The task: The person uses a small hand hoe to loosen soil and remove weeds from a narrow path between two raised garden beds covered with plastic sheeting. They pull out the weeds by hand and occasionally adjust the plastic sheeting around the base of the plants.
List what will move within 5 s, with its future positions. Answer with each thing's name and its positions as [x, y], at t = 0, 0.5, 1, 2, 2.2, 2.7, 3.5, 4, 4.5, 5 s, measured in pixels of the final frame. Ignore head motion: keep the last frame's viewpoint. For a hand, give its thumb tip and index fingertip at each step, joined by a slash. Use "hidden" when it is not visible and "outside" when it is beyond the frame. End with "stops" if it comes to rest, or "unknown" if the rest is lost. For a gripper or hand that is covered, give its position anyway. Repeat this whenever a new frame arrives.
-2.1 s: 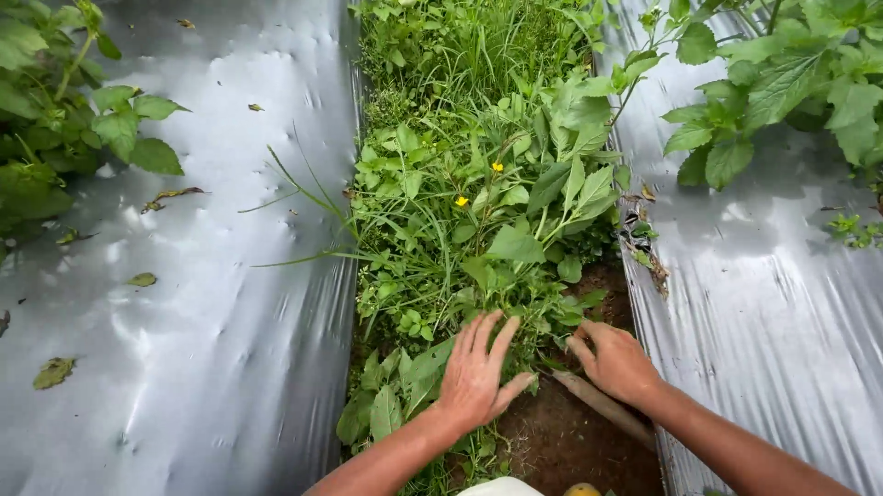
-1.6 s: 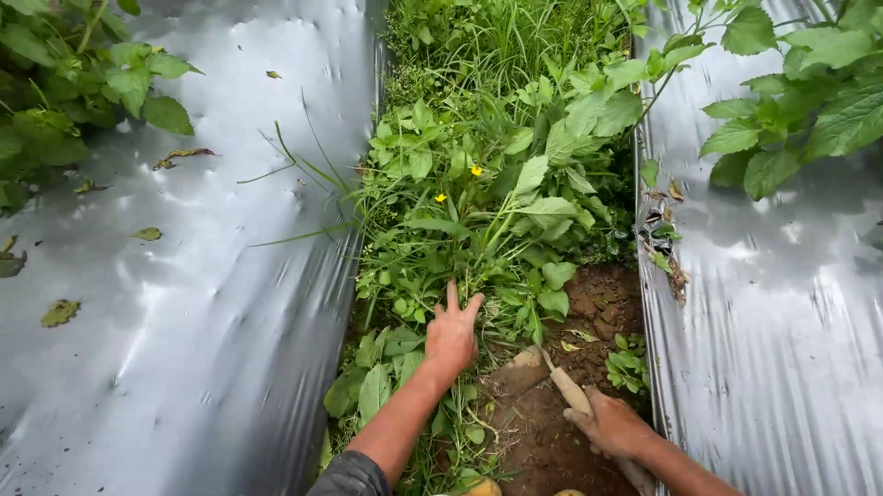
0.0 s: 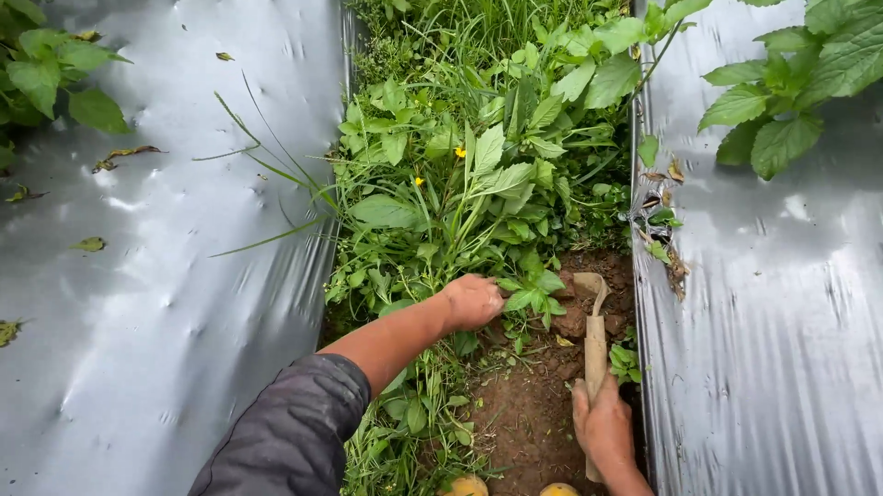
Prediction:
small hand hoe with wooden handle: [595, 344] [627, 375] [604, 387] [614, 359] [627, 342] [590, 388] [625, 316] [579, 344] [611, 322] [599, 339]
left hand: [486, 307]/[492, 304] [490, 305]/[488, 301] [537, 323]/[564, 301] [478, 322]/[507, 319] [482, 325]/[504, 321] [470, 326]/[478, 321] [468, 330]/[482, 319] [477, 347]/[477, 326] [476, 321]/[495, 310] [489, 333]/[496, 320]
right hand: [581, 385]/[608, 367] [592, 403]/[622, 395] [576, 434]/[606, 424] [582, 405]/[608, 398] [591, 383]/[614, 376] [566, 440]/[592, 425] [585, 371]/[589, 367] [567, 381]/[572, 382] [579, 381]/[583, 381] [561, 393]/[566, 394]

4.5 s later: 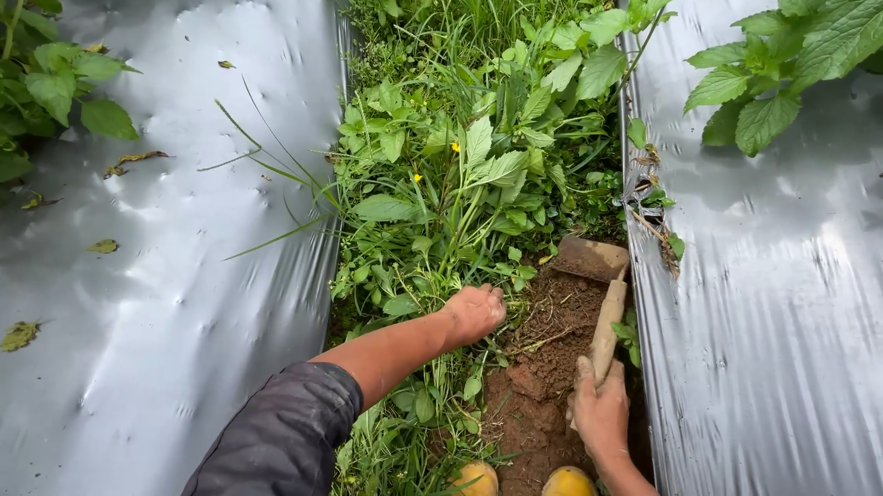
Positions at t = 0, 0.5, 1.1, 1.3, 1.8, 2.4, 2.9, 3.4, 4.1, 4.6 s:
small hand hoe with wooden handle: [611, 306] [600, 324] [524, 379] [520, 377] [566, 360] [599, 370] [606, 354] [547, 378] [555, 369] [493, 409]
left hand: [480, 312]/[498, 302] [493, 322]/[499, 311] [442, 352]/[449, 346] [439, 350]/[440, 347] [442, 355]/[444, 346] [450, 353]/[451, 346] [448, 354]/[452, 345] [473, 332]/[505, 326] [440, 379]/[468, 361] [433, 395]/[448, 375]
right hand: [582, 365]/[586, 366] [565, 378]/[570, 380] [519, 448]/[542, 440] [520, 446]/[530, 443] [552, 422]/[562, 428] [559, 418]/[577, 422] [558, 405]/[562, 409] [529, 443]/[544, 436] [546, 434]/[549, 438] [499, 478]/[527, 455]

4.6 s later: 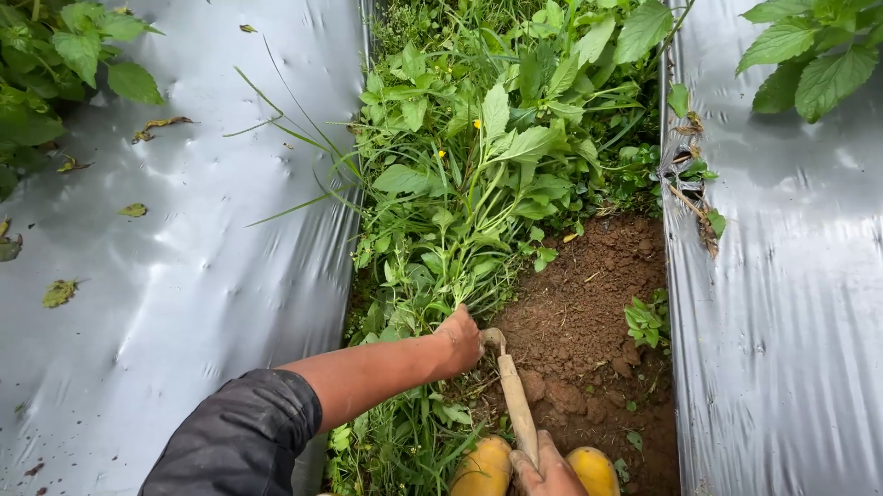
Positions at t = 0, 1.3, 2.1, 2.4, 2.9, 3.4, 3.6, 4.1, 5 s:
small hand hoe with wooden handle: [510, 380] [548, 323] [582, 277] [582, 275] [567, 281] [555, 302] [554, 311] [593, 287] [585, 266]
left hand: [451, 364]/[466, 345] [452, 330]/[455, 324] [446, 321]/[447, 321] [447, 322]/[448, 321] [449, 325]/[448, 321] [472, 292]/[487, 296] [467, 282]/[527, 269] [453, 290]/[481, 282] [455, 290]/[471, 287]
right hand: [515, 447]/[544, 426] [535, 390]/[541, 383] [560, 332]/[584, 327] [560, 331]/[565, 328] [551, 333]/[554, 331] [535, 364]/[562, 352] [534, 371]/[564, 359] [557, 344]/[570, 338] [551, 323]/[557, 326]

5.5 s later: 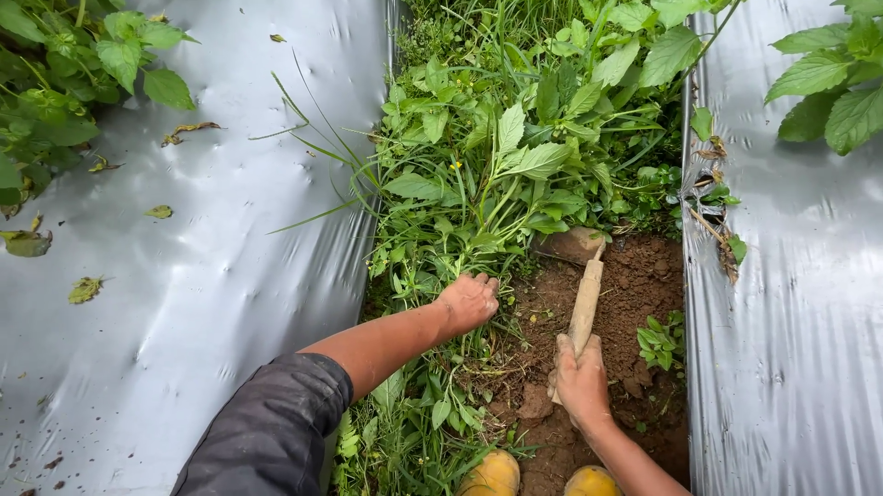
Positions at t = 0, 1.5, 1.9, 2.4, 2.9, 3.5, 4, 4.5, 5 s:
small hand hoe with wooden handle: [589, 284] [591, 267] [588, 271] [567, 276] [561, 290] [578, 289] [557, 298] [545, 322] [533, 366]
left hand: [468, 307]/[487, 302] [509, 311]/[499, 310] [462, 289]/[480, 261] [497, 278]/[468, 276] [490, 274]/[486, 267] [440, 300]/[467, 285] [443, 297]/[470, 286] [475, 278]/[502, 282] [455, 357]/[485, 349]
right hand: [560, 342]/[579, 338] [592, 331]/[601, 330] [572, 337]/[584, 332] [555, 336]/[565, 331] [554, 362]/[564, 355] [560, 354]/[569, 349] [552, 366]/[561, 352] [548, 396]/[569, 371] [541, 435]/[566, 411]

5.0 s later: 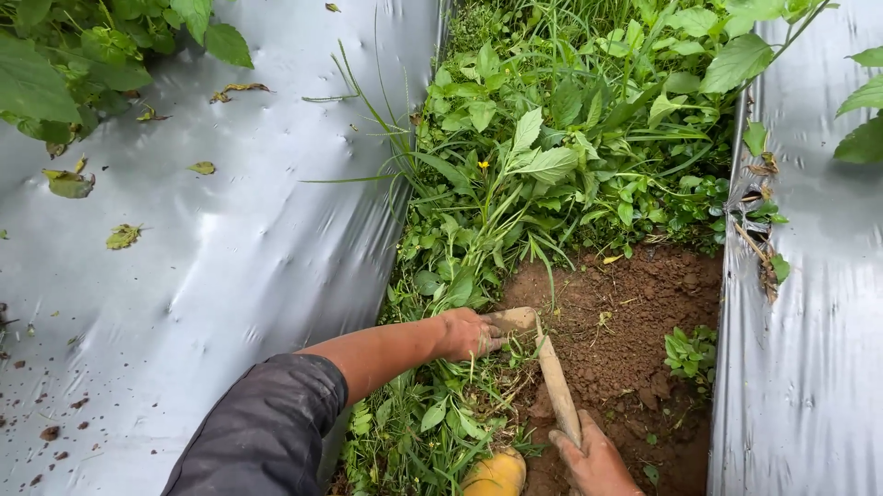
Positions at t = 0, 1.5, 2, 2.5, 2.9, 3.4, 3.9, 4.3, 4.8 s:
small hand hoe with wooden handle: [549, 361] [550, 358] [631, 302] [573, 338] [602, 279] [604, 245] [583, 246] [616, 212] [567, 251]
left hand: [472, 344]/[501, 340] [490, 307]/[512, 314] [490, 339]/[506, 335] [497, 293]/[516, 275] [480, 269]/[495, 239] [483, 282]/[476, 269] [531, 278]/[548, 243] [499, 258]/[493, 251] [488, 252]/[495, 253]
right hand: [553, 430]/[577, 409] [552, 429]/[579, 407] [603, 366]/[615, 362] [563, 409]/[573, 397] [588, 346]/[599, 345] [583, 312]/[593, 312] [571, 305]/[576, 304] [581, 278]/[600, 277] [561, 309]/[566, 305]

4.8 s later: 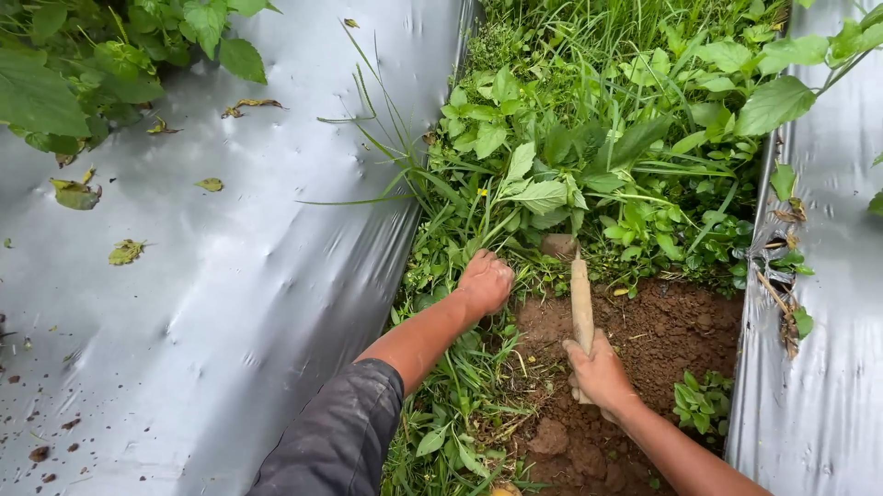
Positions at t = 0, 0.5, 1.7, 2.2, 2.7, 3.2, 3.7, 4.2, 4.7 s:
small hand hoe with wooden handle: [579, 284] [612, 274] [608, 314] [605, 327] [616, 301] [571, 377] [574, 307] [567, 315] [593, 298]
bunch of long-stemmed leafy weeds: [519, 203] [519, 203] [519, 203] [508, 216] [539, 344] [564, 384] [605, 354] [595, 397] [612, 398]
left hand: [498, 277]/[504, 276] [494, 280]/[501, 279] [483, 326]/[483, 322] [477, 295]/[486, 234] [495, 413]/[505, 412] [506, 423]/[502, 405] [511, 337]/[514, 297] [501, 422]/[490, 414] [467, 314]/[493, 288]
right hand: [570, 345]/[574, 338] [575, 338]/[582, 337] [584, 385]/[594, 378] [586, 403]/[599, 396] [590, 376]/[597, 378] [567, 448]/[596, 434] [566, 375]/[572, 368] [564, 377]/[566, 372] [564, 362]/[571, 354]

